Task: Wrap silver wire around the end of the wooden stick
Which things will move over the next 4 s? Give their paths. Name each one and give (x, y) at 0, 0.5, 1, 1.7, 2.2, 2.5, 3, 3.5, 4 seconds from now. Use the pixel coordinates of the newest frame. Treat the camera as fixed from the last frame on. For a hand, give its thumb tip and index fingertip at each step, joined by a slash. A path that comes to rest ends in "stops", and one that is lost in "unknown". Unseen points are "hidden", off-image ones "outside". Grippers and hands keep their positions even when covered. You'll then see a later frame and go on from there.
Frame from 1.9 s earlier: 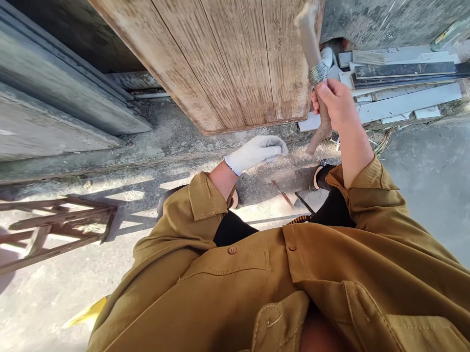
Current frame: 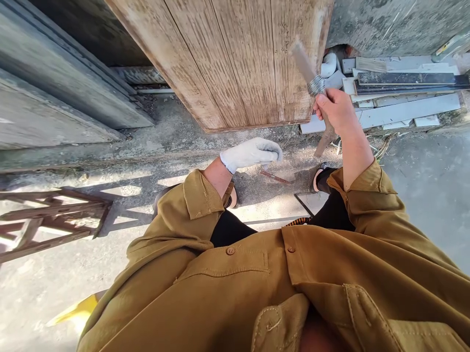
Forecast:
wooden stick: (319, 94) (317, 94) (314, 95) (316, 93) (316, 91) (294, 143) (323, 98) (299, 127) (315, 102)
silver wire: (316, 86) (292, 165) (312, 89) (289, 171) (314, 84) (293, 143) (325, 99) (297, 128) (313, 98)
small thin reddish-brown strip: (275, 177) (273, 169) (275, 172) (270, 169) (275, 172) (264, 175) (264, 167) (266, 171) hidden
left hand: (280, 162)/(279, 163) (273, 147)/(269, 149) (284, 152)/(281, 155) (281, 150)/(275, 152) (288, 156)/(282, 159) (282, 155)/(275, 158) (280, 145)/(277, 148) (285, 159)/(280, 160) (280, 142)/(279, 145)

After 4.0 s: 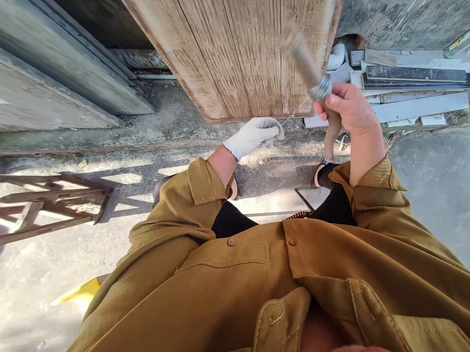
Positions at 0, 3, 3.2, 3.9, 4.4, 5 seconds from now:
wooden stick: (322, 94) hidden (325, 83) (314, 100) (308, 109) (322, 89)
silver wire: (320, 89) (305, 150) (322, 77) (300, 161) (305, 108) (320, 83)
small thin reddish-brown strip: hidden (258, 153) (262, 157) (261, 161) (270, 166) (267, 170)
left hand: (283, 135)/(282, 137) (273, 127)/(272, 130) (285, 141)/(280, 144) (276, 125)/(273, 132) (287, 139)/(280, 144) (286, 141)/(281, 144)

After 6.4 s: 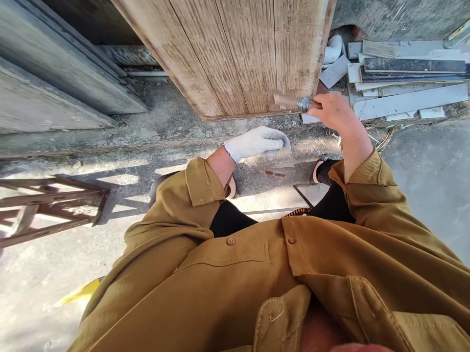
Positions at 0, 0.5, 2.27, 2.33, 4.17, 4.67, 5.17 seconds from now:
wooden stick: (306, 104) (316, 105) hidden (314, 96) (296, 156) (289, 148) (294, 135)
silver wire: (303, 104) (314, 104) (305, 122) (312, 92) (295, 152) (289, 150) (290, 128)
small thin reddish-brown strip: (274, 174) (260, 161) (272, 162) (270, 162) hidden (275, 189) (256, 185)
left hand: (291, 147)/(287, 151) (285, 133)/(281, 139) (281, 132)/(278, 136) (281, 132)/(279, 137) (274, 160)/(274, 163) (279, 174)/(280, 177) (274, 159)/(274, 163)
right hand: (304, 114)/(310, 115) (310, 122)/(311, 120) unknown

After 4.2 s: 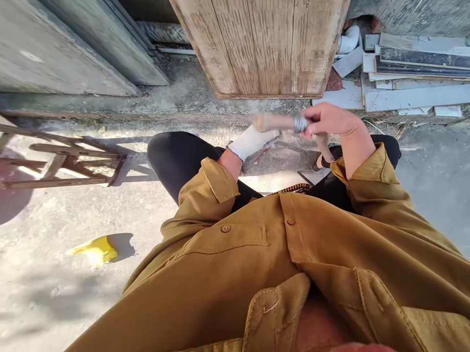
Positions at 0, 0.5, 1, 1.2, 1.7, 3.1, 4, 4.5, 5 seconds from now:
wooden stick: (300, 124) (295, 126) (299, 102) (300, 99) (292, 156) (293, 107) (291, 126) (295, 119) (299, 111)
silver wire: (300, 124) (294, 126) (297, 99) (298, 96) (292, 156) (290, 105) (291, 125) (295, 144) (298, 110)
small thin reddish-brown strip: hidden (277, 161) (259, 157) hidden hidden hidden (267, 165) (273, 163) (270, 160)
left hand: (279, 134)/(278, 138) (282, 147)/(283, 150) (279, 133)/(279, 138) (287, 146)/(287, 151) (275, 139)/(276, 142) (277, 132)/(278, 137) (277, 134)/(277, 137) (277, 140)/(278, 144) (278, 134)/(279, 139)
right hand: (303, 139)/(301, 135) (293, 127)/(300, 128) (297, 117)/(303, 119) (299, 108)/(304, 110) (285, 139)/(287, 133) (286, 116)/(299, 123) (292, 135)/(297, 130) unknown

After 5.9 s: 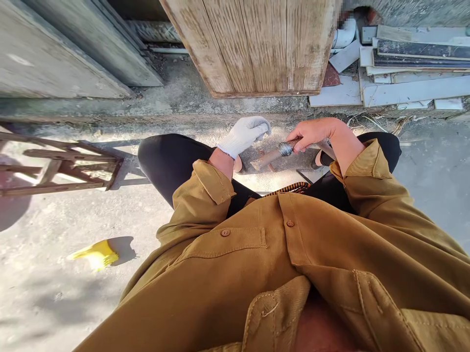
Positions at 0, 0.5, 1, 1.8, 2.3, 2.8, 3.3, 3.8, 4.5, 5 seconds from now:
wooden stick: (286, 150) (298, 100) (297, 111) (296, 129) (297, 112) (294, 126) (289, 151) (293, 110) (287, 149) (294, 123)
silver wire: (286, 150) (295, 99) (290, 155) (296, 129) (297, 112) (294, 126) (289, 151) (290, 109) (287, 149) (292, 123)
small thin reddish-brown strip: (271, 166) (271, 167) (264, 157) (276, 164) (275, 161) stops
left hand: (267, 130)/(268, 134) (279, 142)/(280, 146) (271, 132)/(270, 136) (277, 140)/(278, 145) unknown
right hand: (292, 152)/(296, 145) (294, 107)/(304, 107) unknown

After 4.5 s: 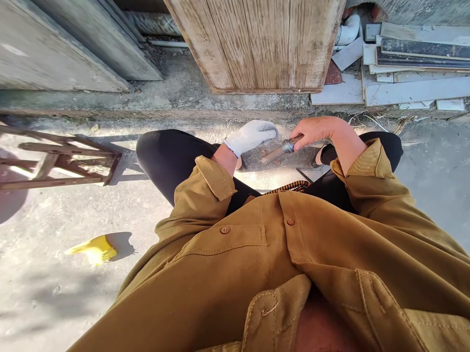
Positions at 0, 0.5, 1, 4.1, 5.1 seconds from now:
wooden stick: (288, 147) (295, 121) (291, 135) (298, 110) (302, 126)
silver wire: (288, 147) (293, 121) (291, 135) (298, 110) (303, 125)
right hand: (295, 149)/(299, 147) (288, 118)/(301, 122) (289, 138)/(299, 136) (297, 122)/(303, 122) (305, 138)/(309, 134)

